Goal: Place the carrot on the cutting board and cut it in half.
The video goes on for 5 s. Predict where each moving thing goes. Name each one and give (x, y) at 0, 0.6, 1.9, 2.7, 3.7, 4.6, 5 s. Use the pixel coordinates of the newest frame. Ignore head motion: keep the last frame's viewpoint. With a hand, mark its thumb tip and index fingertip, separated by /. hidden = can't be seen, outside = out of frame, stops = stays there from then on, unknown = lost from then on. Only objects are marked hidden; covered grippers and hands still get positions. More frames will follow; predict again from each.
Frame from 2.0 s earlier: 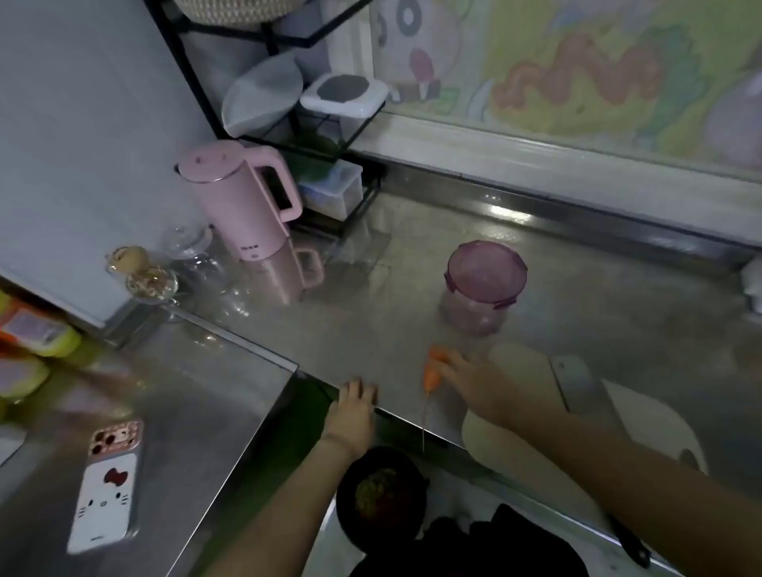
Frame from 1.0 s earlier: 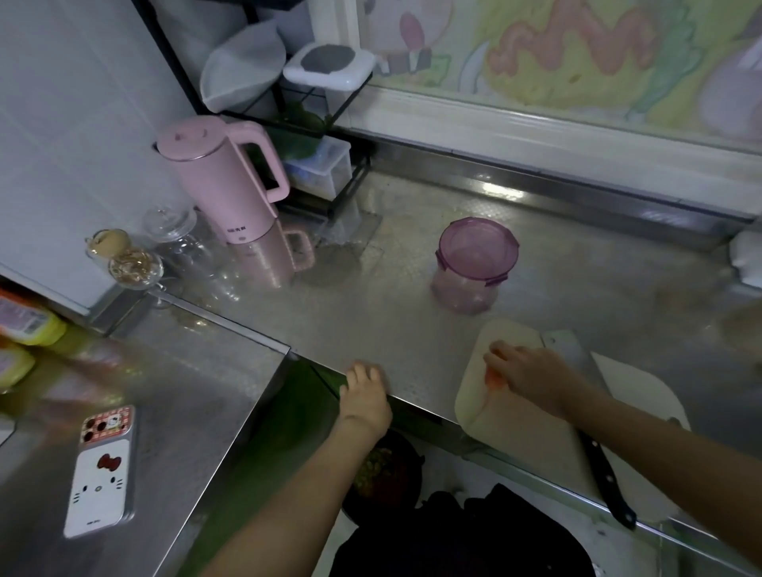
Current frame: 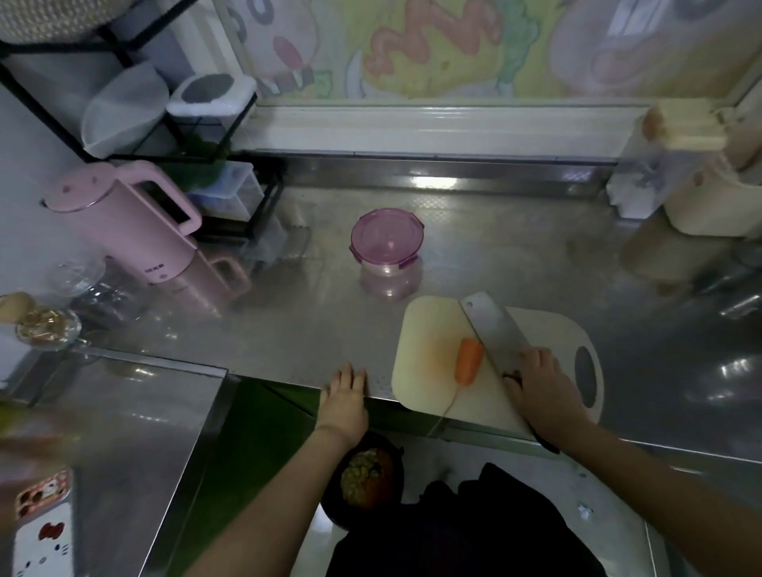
cleaver with black handle: (500, 339) (503, 339) (510, 333) (492, 339) (481, 323) (468, 322) (465, 324)
left hand: (358, 403)/(359, 360) (364, 402)/(363, 363) (473, 373)/(470, 357) (474, 368)/(470, 360) (475, 368)/(466, 364) stops
right hand: (508, 374)/(523, 362) (508, 386)/(530, 381) (531, 366)/(549, 401) (511, 383)/(525, 414) (492, 355)/(507, 389) (499, 356)/(493, 381) (504, 357)/(501, 361)

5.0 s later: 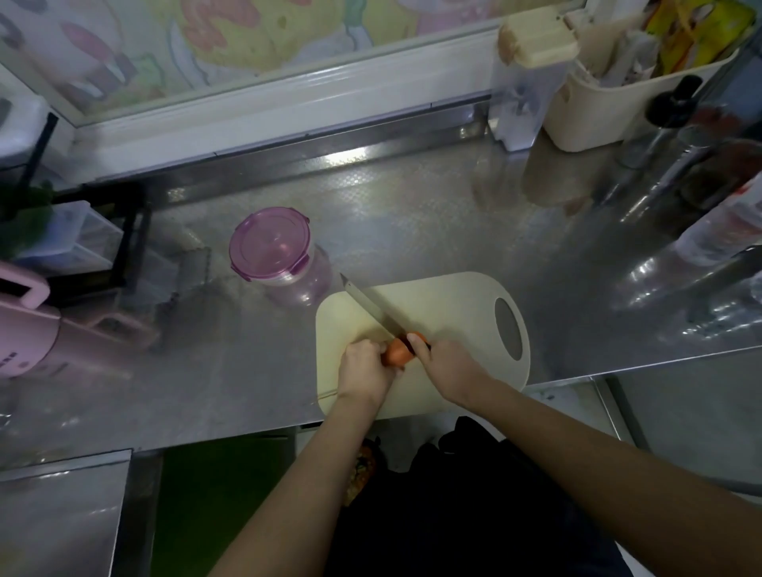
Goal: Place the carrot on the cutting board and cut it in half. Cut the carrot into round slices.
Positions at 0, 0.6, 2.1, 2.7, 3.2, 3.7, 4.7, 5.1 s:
orange carrot: (396, 352) (398, 355) (402, 356) (402, 354) (389, 350) (353, 372) (359, 383) (361, 381)
cleaver with black handle: (379, 313) (394, 320) (388, 328) (374, 321) (389, 313) (380, 318) (358, 352) (342, 348)
left hand: (401, 364)/(391, 356) (403, 369)/(398, 345) (400, 365)/(396, 351) (398, 364)/(390, 345) (396, 353)/(382, 338) (347, 353)/(339, 368) (367, 378)/(362, 367) (366, 379)/(360, 367)
right hand: (422, 339)/(424, 341) (429, 337)/(443, 381) (430, 355)/(458, 389) (407, 336)/(434, 371) (419, 322)/(445, 362) (415, 330)/(445, 368) (396, 347)/(414, 371) (375, 357)/(401, 383)

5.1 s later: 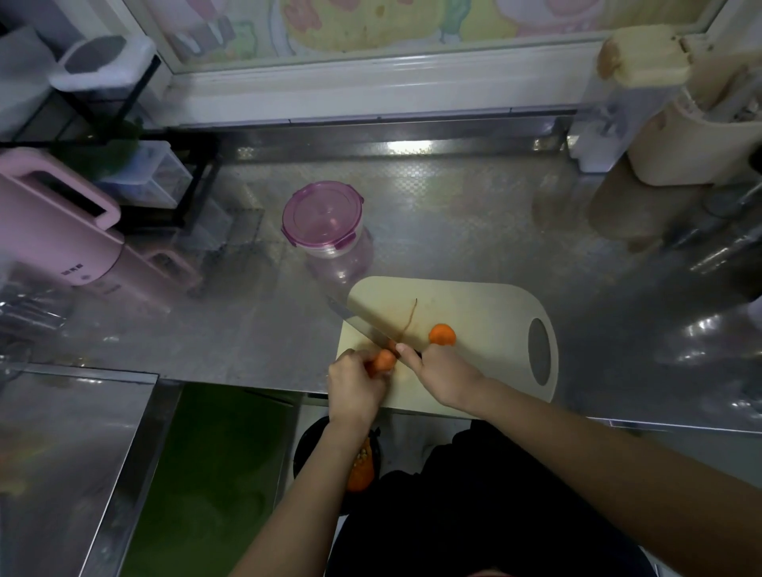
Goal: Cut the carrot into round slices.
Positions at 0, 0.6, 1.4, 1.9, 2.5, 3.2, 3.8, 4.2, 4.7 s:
orange carrot: (381, 363) (385, 359) (405, 380) (405, 380) (409, 367) (393, 355) (403, 361) stops
cleaver with black handle: (368, 328) (400, 307) (430, 280) (399, 296) (414, 308) (411, 324) (403, 330) (399, 329) (404, 318)
thin carrot root tip: (406, 325) (406, 325) (409, 310) (321, 333) (310, 327) stops
left hand: (384, 365)/(381, 352) (385, 370)/(381, 340) (395, 319)/(395, 321) (314, 342)/(301, 340) (418, 369)/(403, 344) (408, 353)/(386, 336) (406, 363)/(403, 347) (407, 365)/(412, 349) (408, 371)/(408, 352)
right hand: (398, 345)/(418, 376) (430, 323)/(439, 361) (457, 299)/(474, 344) (429, 314)/(439, 362) (444, 328)/(466, 374) (443, 342)/(464, 386) (436, 342)/(465, 381) (431, 347)/(452, 388) (440, 332)/(463, 373)

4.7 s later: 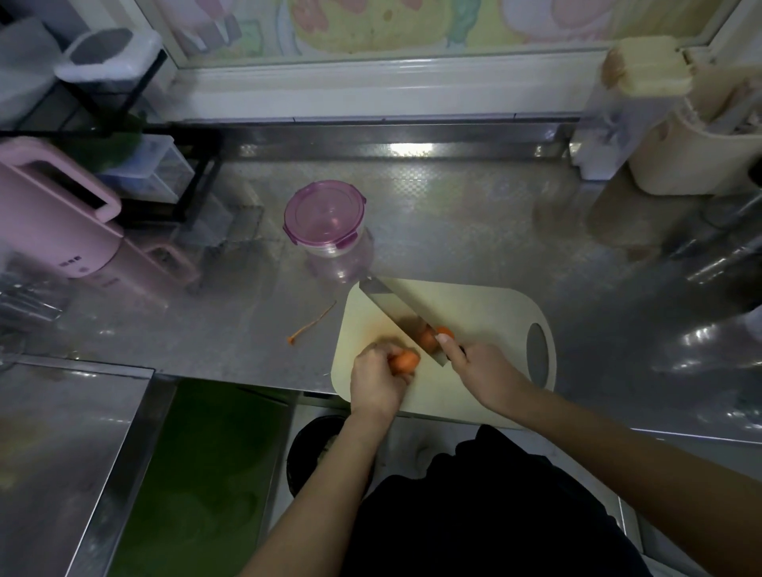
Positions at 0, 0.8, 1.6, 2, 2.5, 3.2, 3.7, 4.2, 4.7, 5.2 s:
cleaver with black handle: (404, 319) (413, 339) (377, 317) (405, 338) (381, 322) (410, 310) (412, 320) (408, 324) (382, 309) (422, 335)
left hand: (406, 372)/(407, 353) (409, 371)/(405, 352) (407, 366)/(407, 352) (408, 370)/(405, 354) (409, 365)/(405, 351) (413, 360)/(411, 337) (414, 362)/(412, 346) (414, 360)/(408, 344) (415, 354)/(408, 350) (415, 361)/(408, 348)
right hand: (439, 334)/(461, 376) (447, 356)/(469, 396) (406, 332)/(425, 350) (444, 354)/(450, 385) (414, 341)/(435, 380) (444, 331)/(468, 372) (444, 339)/(462, 382) (443, 341)/(457, 379) (426, 328)/(430, 326) (460, 358)/(479, 397)

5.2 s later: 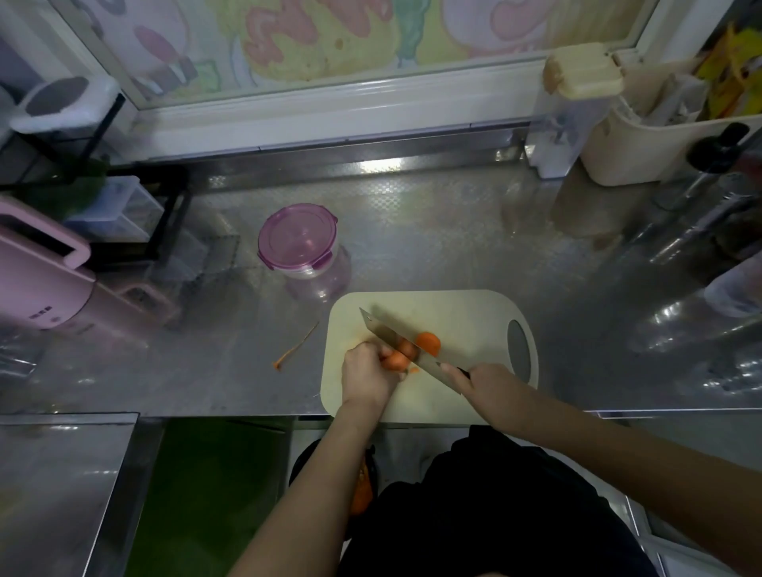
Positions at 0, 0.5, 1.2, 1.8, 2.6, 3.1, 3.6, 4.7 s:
cleaver with black handle: (405, 345) (379, 331) (401, 316) (397, 334) (371, 326) (374, 327) (379, 334) (399, 321)
right hand: (444, 363)/(466, 399) (410, 350)/(437, 384) (434, 329)/(465, 366) (432, 349)/(458, 383) (402, 335)/(420, 356) (411, 341)/(417, 340) (418, 354)/(431, 383) (435, 344)/(461, 376)

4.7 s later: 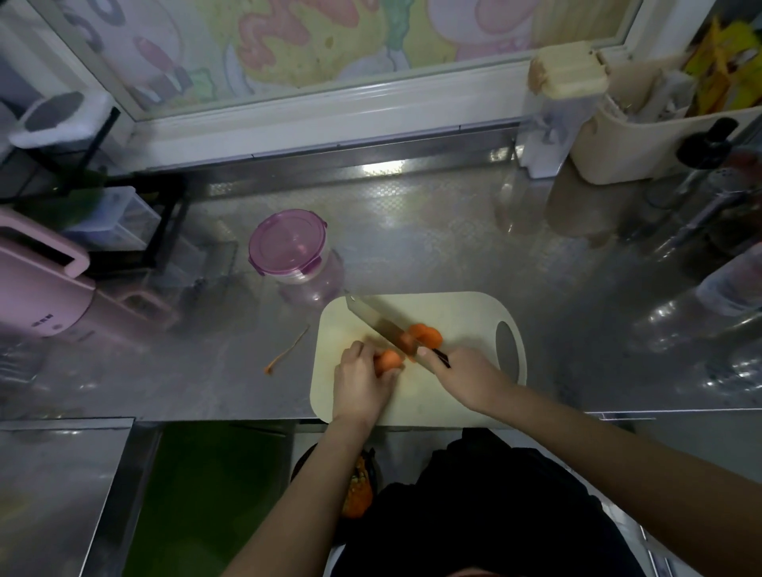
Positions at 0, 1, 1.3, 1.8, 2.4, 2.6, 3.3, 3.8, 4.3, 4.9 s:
cleaver with black handle: (383, 325) (366, 335) (354, 328) (383, 335) (378, 336) (370, 335) (377, 331) (380, 333) (380, 334) (357, 329)
right hand: (419, 347)/(445, 379) (405, 350)/(427, 363) (387, 339)/(410, 359) (414, 346)/(440, 373) (417, 347)/(443, 372) (410, 351)/(441, 382) (407, 340)/(431, 375) (419, 345)/(442, 373) (419, 350)/(444, 379) (389, 337)/(405, 347)

